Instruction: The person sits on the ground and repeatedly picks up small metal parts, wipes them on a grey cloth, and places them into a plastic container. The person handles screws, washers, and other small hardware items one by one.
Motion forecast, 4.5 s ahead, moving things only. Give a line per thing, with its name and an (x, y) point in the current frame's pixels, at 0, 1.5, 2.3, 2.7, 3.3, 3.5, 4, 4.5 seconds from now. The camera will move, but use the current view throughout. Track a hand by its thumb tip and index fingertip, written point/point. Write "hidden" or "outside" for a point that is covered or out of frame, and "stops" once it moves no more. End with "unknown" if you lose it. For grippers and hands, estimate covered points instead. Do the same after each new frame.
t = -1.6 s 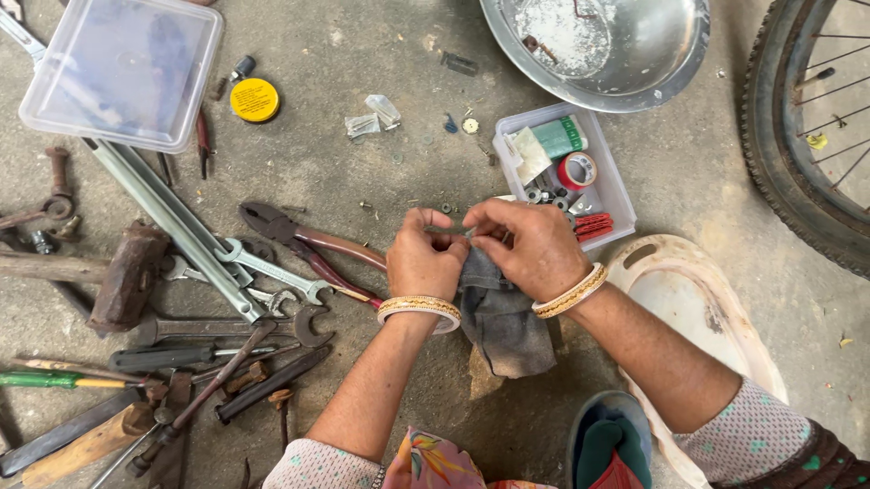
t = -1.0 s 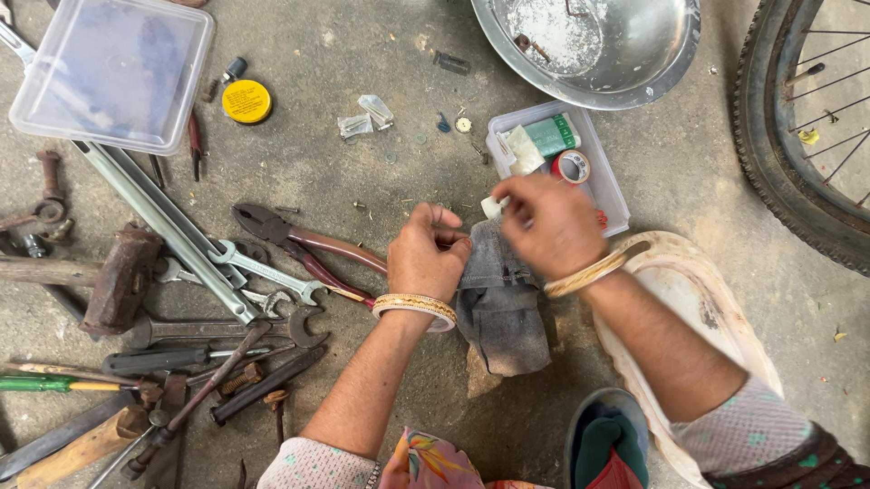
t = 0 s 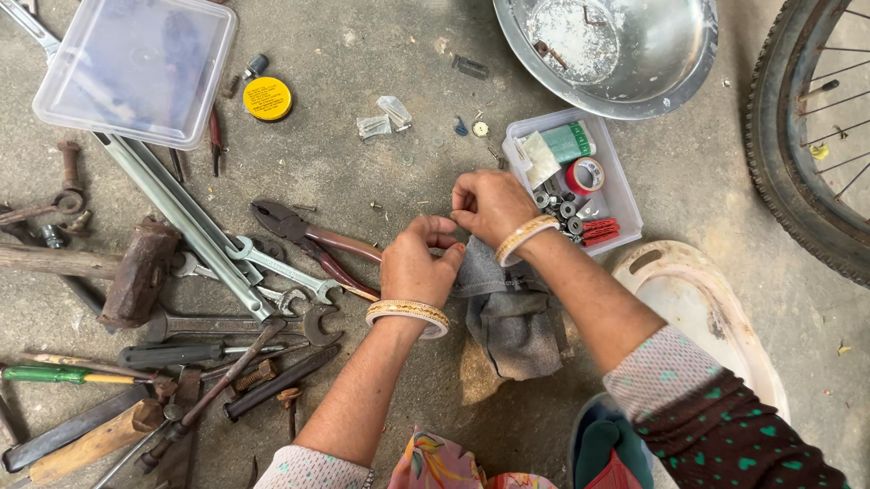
small metal washer: (455, 212) (476, 246) hidden hidden hidden hidden hidden hidden
short metal screw: (375, 205) (375, 205) (375, 205) (415, 216) (477, 233) (476, 244) (474, 240) hidden
left hand: (458, 250)/(450, 230) (469, 250)/(456, 228) (438, 251)/(430, 233) (390, 237)/(379, 228) (477, 257)/(465, 232) (475, 255)/(463, 233) (473, 252)/(456, 231) (468, 254)/(456, 230)
right hand: (456, 216)/(462, 208) (484, 257)/(485, 243) (450, 203)/(446, 198) (379, 211)/(367, 201) (490, 241)/(480, 227) (490, 252)/(483, 240) (492, 245)/(484, 237) (485, 249)/(482, 238)

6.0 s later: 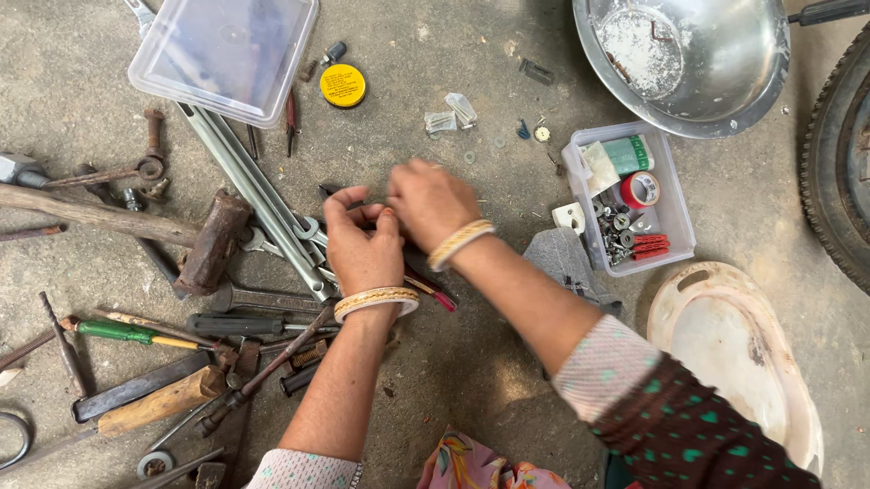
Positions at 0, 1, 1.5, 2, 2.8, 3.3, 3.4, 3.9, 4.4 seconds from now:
grey cloth: (560, 269) (560, 269) (560, 269) (560, 269) (565, 298) (566, 309) (565, 306) (559, 294) (559, 294)
thin dark nail: hidden (564, 225) (590, 215) hidden hidden hidden hidden hidden hidden
small dark blue piece: (523, 130) (523, 130) (523, 130) (523, 130) (523, 130) (523, 130) (523, 130) (523, 130) (523, 157)
left hand: (387, 213)/(363, 193) (528, 257)/(514, 229) (522, 250)/(515, 230) (531, 259)/(525, 231) (510, 244)/(501, 224) (515, 249)/(504, 228) (517, 248)/(507, 227) (509, 236)/(502, 219) (518, 237)/(499, 214)
right hand: (393, 200)/(401, 197) (559, 238)/(557, 227) (595, 224)/(587, 217) (572, 184)/(567, 172) (532, 245)/(531, 229) (529, 251)/(528, 238) (538, 246)/(539, 236) (556, 160)/(553, 148) (521, 171)/(517, 156)

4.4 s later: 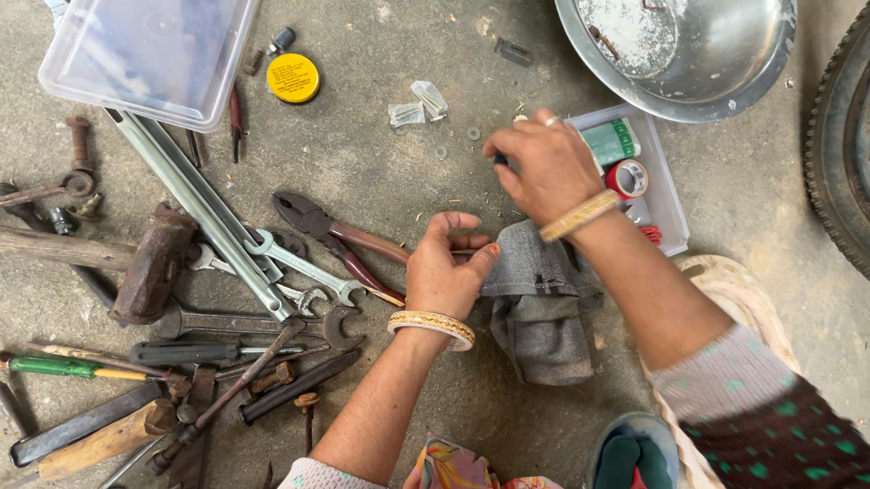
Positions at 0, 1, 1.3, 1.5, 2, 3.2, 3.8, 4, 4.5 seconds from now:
grey cloth: (540, 304) (538, 329) (542, 311) (542, 311) (542, 311) (543, 338) (542, 307) stops
small dark blue piece: (499, 159) (510, 254) (594, 196) hidden hidden hidden hidden hidden hidden
small cream round disc: (524, 132) (524, 132) (524, 132) (524, 132) (523, 122) (513, 276) hidden hidden hidden
small dark screw: (543, 166) (543, 166) (543, 166) (543, 166) (543, 166) (543, 166) (532, 170) (529, 171) (522, 173)
left hand: (494, 248)/(473, 222) (493, 253)/(475, 230) (494, 246)/(483, 227) (491, 244)/(479, 226) (486, 244)/(476, 224) (500, 271)/(490, 244) (494, 262)/(483, 239) stops
right hand: (497, 173)/(492, 157) (510, 271)/(509, 253) (589, 215)/(584, 204) (600, 183)/(598, 168) (534, 123)/(521, 107) (518, 269)/(508, 255) (549, 163)/(536, 149) (551, 156)/(538, 146) (523, 185)/(527, 177)

